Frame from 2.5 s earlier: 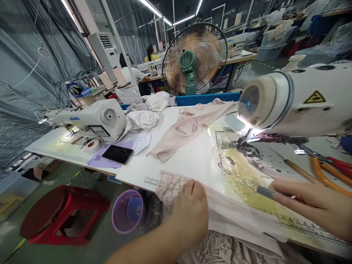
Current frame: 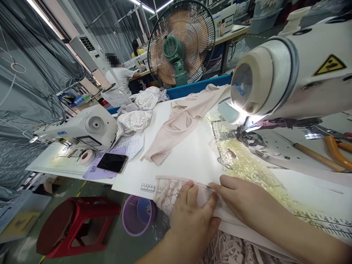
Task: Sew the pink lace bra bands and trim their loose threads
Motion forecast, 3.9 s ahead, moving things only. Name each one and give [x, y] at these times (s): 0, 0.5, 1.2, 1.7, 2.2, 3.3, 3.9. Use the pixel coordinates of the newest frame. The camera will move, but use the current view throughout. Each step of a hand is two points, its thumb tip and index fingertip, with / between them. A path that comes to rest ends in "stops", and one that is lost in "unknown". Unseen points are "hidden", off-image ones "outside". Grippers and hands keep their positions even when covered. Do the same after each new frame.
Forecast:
pink lace bra: [206, 202] [220, 208] [220, 207] [222, 209] [221, 207] [234, 212] [231, 215]
small flat gray metal blade: [208, 186] [233, 191] [218, 189] [235, 193] [228, 190] [246, 194] [254, 194]
left hand: [219, 218]/[215, 192] [221, 219]/[216, 194] [245, 229]/[229, 195] [242, 228]/[233, 198] [242, 226]/[233, 196] [272, 245]/[253, 199] [291, 256]/[256, 203]
right hand: [223, 190]/[214, 191] [248, 196]/[236, 200] [229, 192]/[222, 193] [254, 197]/[245, 203] [245, 193]/[234, 197] [265, 202]/[253, 205] [266, 201]/[254, 202]

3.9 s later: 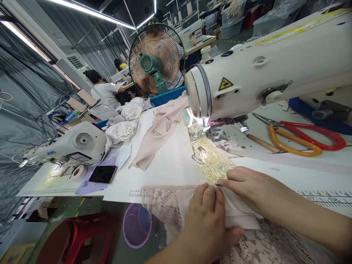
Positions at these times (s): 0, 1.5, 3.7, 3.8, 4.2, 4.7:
pink lace bra: [203, 205] [213, 204] [197, 200] [196, 200] [205, 210] [204, 204]
small flat gray metal blade: [219, 184] [250, 182] [280, 142] [278, 144] [234, 167] [274, 149]
left hand: [248, 231]/[221, 191] [245, 226]/[232, 189] unknown
right hand: [227, 187]/[220, 191] [264, 188]/[247, 191] [277, 140]/[287, 137] [270, 147]/[280, 146] [240, 177]/[243, 179] [267, 152]/[270, 160]

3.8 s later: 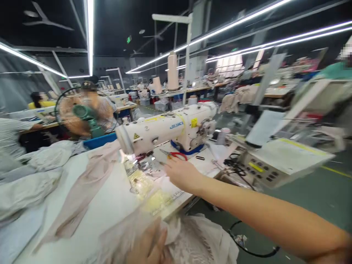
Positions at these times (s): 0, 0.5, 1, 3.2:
pink lace bra: [137, 233] [146, 240] [146, 237] [74, 248]
small flat gray metal blade: [163, 164] [155, 186] [161, 166] [186, 167]
left hand: [153, 248]/[160, 234] [141, 246]/[144, 233] [134, 249]/[142, 235] outside/[6, 246]
right hand: [166, 168]/[169, 166] [162, 194]/[164, 195] [165, 171]/[168, 175] [154, 209]/[156, 214]

